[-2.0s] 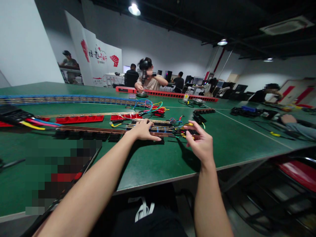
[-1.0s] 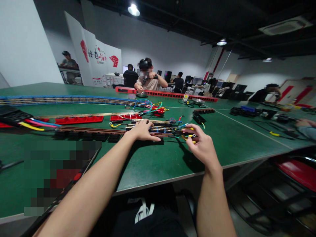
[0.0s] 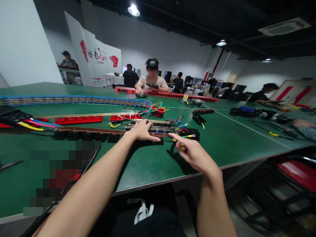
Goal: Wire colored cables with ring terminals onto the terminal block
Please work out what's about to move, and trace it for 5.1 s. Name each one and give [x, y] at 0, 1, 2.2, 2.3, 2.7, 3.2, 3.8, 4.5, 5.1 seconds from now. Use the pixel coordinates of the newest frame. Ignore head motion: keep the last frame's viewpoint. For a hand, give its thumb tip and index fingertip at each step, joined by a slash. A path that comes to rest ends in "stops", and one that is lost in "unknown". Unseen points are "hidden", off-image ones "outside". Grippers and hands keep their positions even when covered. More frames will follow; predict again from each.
yellow-handled pliers: [181, 144] [175, 139] [184, 133] [185, 133] [190, 134] [188, 136] [183, 137] [185, 140] [191, 138]
right hand: [181, 148]/[170, 133] [183, 150]/[167, 142] [183, 138]/[186, 128] [183, 138]/[186, 126] [192, 138]/[196, 124] [193, 140]/[195, 126] [186, 141]/[187, 129] [188, 146]/[186, 132] [195, 143]/[195, 129]

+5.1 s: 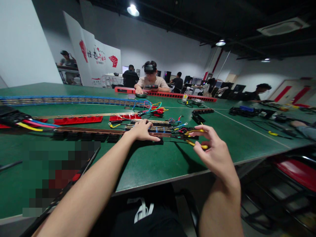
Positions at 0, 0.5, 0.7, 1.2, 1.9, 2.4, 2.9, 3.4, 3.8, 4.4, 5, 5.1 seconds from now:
yellow-handled pliers: [191, 138] [188, 140] [187, 147] [177, 143] [182, 149] [188, 139] [195, 134] [182, 104] [182, 115] [182, 112] [181, 110] [180, 111]
right hand: [195, 143]/[194, 129] [189, 144]/[184, 133] [185, 150]/[175, 140] [185, 157]/[167, 153] [186, 155]/[172, 146] [187, 143]/[188, 134] [199, 135]/[204, 124] [188, 104]/[190, 94] [189, 109]/[186, 104] [186, 110]/[185, 104] [175, 112]/[178, 107] [174, 113]/[177, 108]

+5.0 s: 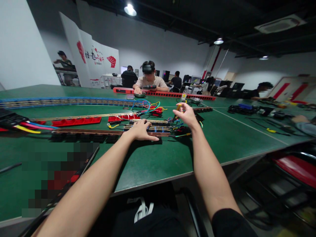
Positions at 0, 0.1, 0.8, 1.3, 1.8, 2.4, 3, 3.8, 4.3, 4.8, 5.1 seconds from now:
yellow-handled pliers: [179, 109] [178, 110] [159, 122] [170, 116] [181, 111] [167, 121] [161, 126] [168, 117] [181, 111] [183, 112] [182, 109]
right hand: [173, 111]/[176, 106] [172, 113]/[175, 107] [158, 127]/[156, 119] [169, 120]/[165, 114] [177, 113]/[176, 109] [171, 124]/[161, 117] [165, 127]/[157, 126] [168, 120]/[163, 114] [179, 112]/[177, 107] [183, 111]/[183, 107] [181, 111]/[180, 107]

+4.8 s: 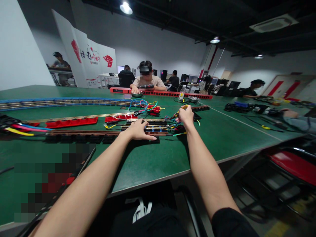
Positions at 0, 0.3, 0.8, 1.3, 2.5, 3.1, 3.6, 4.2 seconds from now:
yellow-handled pliers: [180, 111] [179, 108] [179, 108] [179, 108] [160, 122] [172, 110] [180, 109] [182, 110]
right hand: [180, 110]/[181, 106] [178, 110]/[177, 106] [177, 110]/[176, 105] [178, 112]/[177, 106] [165, 123]/[156, 123] [167, 113]/[169, 107] [181, 110]/[180, 106] [183, 109]/[182, 106]

